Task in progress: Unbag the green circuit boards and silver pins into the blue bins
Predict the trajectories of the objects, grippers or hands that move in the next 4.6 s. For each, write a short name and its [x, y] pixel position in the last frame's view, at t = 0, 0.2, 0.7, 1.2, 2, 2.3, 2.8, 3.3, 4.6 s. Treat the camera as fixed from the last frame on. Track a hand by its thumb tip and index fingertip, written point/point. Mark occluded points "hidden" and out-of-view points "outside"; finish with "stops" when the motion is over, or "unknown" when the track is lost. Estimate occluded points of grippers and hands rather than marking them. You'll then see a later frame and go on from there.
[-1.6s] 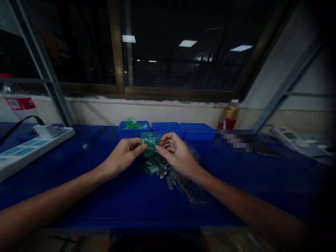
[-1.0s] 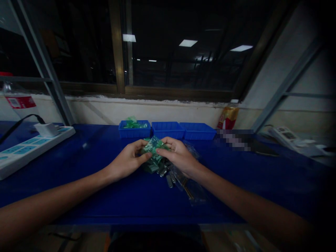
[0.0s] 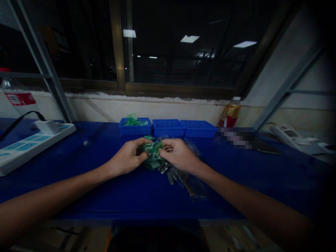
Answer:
small green plastic bag of circuit boards: [153, 148] [152, 148] [155, 142] [151, 140] [152, 144] [150, 137] [151, 142] [148, 137] [153, 143]
left hand: [149, 154]/[155, 144] [146, 154]/[155, 143] [144, 133]/[148, 149] [148, 142]/[144, 144] [147, 137]/[150, 146] [146, 141]/[147, 140] [149, 141]/[151, 147] [147, 139]/[145, 143] [151, 150]/[152, 146]
right hand: [160, 152]/[158, 153] [163, 151]/[159, 153] [168, 142]/[160, 140] [161, 143]/[155, 143] [165, 146]/[151, 141] [161, 143]/[154, 141] [159, 145]/[152, 143] [160, 143]/[154, 141] [156, 147]/[156, 147]

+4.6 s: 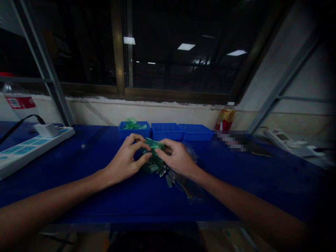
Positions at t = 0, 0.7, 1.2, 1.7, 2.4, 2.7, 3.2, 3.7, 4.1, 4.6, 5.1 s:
left hand: [150, 154]/[151, 150] [147, 150]/[147, 150] [146, 150]/[148, 151] [147, 140]/[149, 148] [142, 147]/[149, 147] [140, 147]/[150, 148] [142, 135]/[148, 147] [143, 141]/[144, 139] [143, 152]/[152, 153] [142, 137]/[144, 141] [147, 145]/[146, 147]
right hand: [155, 150]/[155, 150] [155, 156]/[151, 154] [155, 156]/[151, 153] [159, 154]/[153, 151] [161, 140]/[159, 147] [160, 141]/[159, 145] [163, 146]/[155, 145] [161, 140]/[157, 144] [161, 141]/[159, 140] [164, 140]/[163, 140] [165, 148]/[156, 149]

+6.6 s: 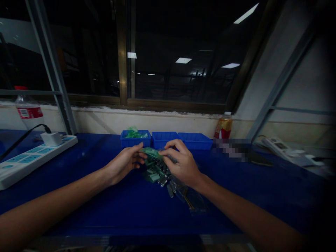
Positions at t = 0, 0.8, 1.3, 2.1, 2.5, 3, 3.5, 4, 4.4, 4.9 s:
small green plastic bag of circuit boards: [151, 153] [156, 158] [150, 153] [155, 157] [153, 156] [142, 129] [145, 135] hidden hidden hidden
small green plastic bag of circuit boards: hidden hidden hidden hidden hidden [150, 151] [150, 151] [151, 153] [153, 155] [157, 153]
left hand: [144, 145]/[147, 155] [146, 159]/[151, 162] [145, 147]/[148, 158] [145, 159]/[151, 162] [148, 152]/[149, 157] [139, 129]/[139, 126] [144, 136]/[143, 135] [148, 152]/[150, 152] [147, 147]/[146, 149] [152, 155]/[151, 158]
right hand: [165, 154]/[160, 155] [161, 153]/[161, 147] [163, 155]/[157, 156] [160, 152]/[159, 152] [163, 158]/[155, 159] [163, 153]/[159, 147] [163, 155]/[159, 151] [161, 158]/[158, 154] [160, 154]/[159, 150] [160, 152]/[163, 158]

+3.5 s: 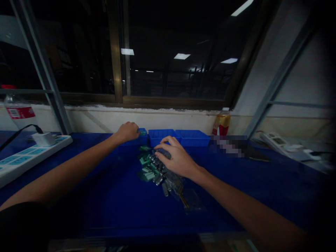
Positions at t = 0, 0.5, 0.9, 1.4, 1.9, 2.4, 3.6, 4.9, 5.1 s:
small green plastic bag of circuit boards: [144, 148] [145, 151] [145, 153] [149, 151] [147, 153] [148, 154] [151, 152] [146, 154] [146, 154]
left hand: [140, 133]/[139, 132] [143, 150]/[146, 150] [140, 145]/[140, 147] [146, 153]/[145, 156] [145, 154]/[143, 154] [145, 155]/[144, 152] [139, 148]/[140, 146] [143, 147]/[142, 151] [143, 146]/[142, 148]
right hand: [157, 152]/[154, 149] [156, 156]/[153, 152] [154, 151]/[154, 148] [155, 150]/[157, 156] [154, 154]/[153, 151] [155, 157]/[152, 152] [155, 152]/[155, 149] [154, 153]/[156, 152] [153, 154]/[155, 153]

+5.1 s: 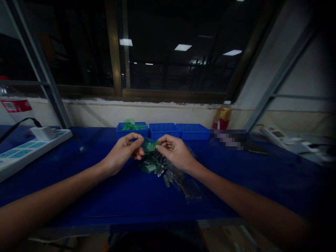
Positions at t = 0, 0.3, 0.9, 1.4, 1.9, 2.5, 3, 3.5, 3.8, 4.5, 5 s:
small green plastic bag of circuit boards: [150, 146] [150, 147] [152, 146] [153, 149] [153, 150] [152, 149] [151, 149] [153, 146] [152, 147] [148, 152] [147, 154]
left hand: [145, 139]/[144, 141] [145, 139]/[143, 144] [148, 146]/[146, 149] [150, 156]/[150, 148] [150, 156]/[149, 150] [149, 156]/[147, 149] [150, 155]/[148, 149] [149, 154]/[148, 158] [149, 155]/[149, 160] [145, 146]/[148, 151] [147, 148]/[146, 151]
right hand: [156, 146]/[157, 146] [156, 147]/[158, 146] [158, 148]/[159, 144] [154, 149]/[153, 144] [155, 149]/[153, 146] [155, 150]/[152, 146] [155, 149]/[152, 145] [156, 147]/[153, 142] [156, 147]/[153, 142] [157, 154]/[146, 155] [157, 158]/[144, 160]

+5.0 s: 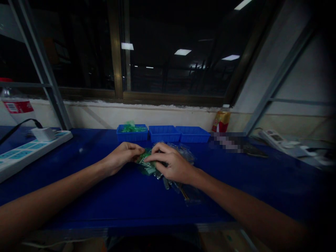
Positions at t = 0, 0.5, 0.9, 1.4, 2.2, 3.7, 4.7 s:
small green plastic bag of circuit boards: [146, 156] [145, 150] [152, 147] [156, 146] [154, 146] [147, 156] [149, 155]
left hand: [147, 150]/[146, 154] [144, 144]/[144, 142] [149, 151]/[150, 153] [148, 154]/[149, 156] [149, 152]/[147, 145] [141, 147]/[142, 145] [141, 147]/[145, 145]
right hand: [157, 160]/[143, 162] [156, 160]/[149, 153] [154, 143]/[153, 157] [154, 145]/[154, 147] [153, 148]/[153, 146] [149, 156]/[150, 155] [152, 155]/[153, 152]

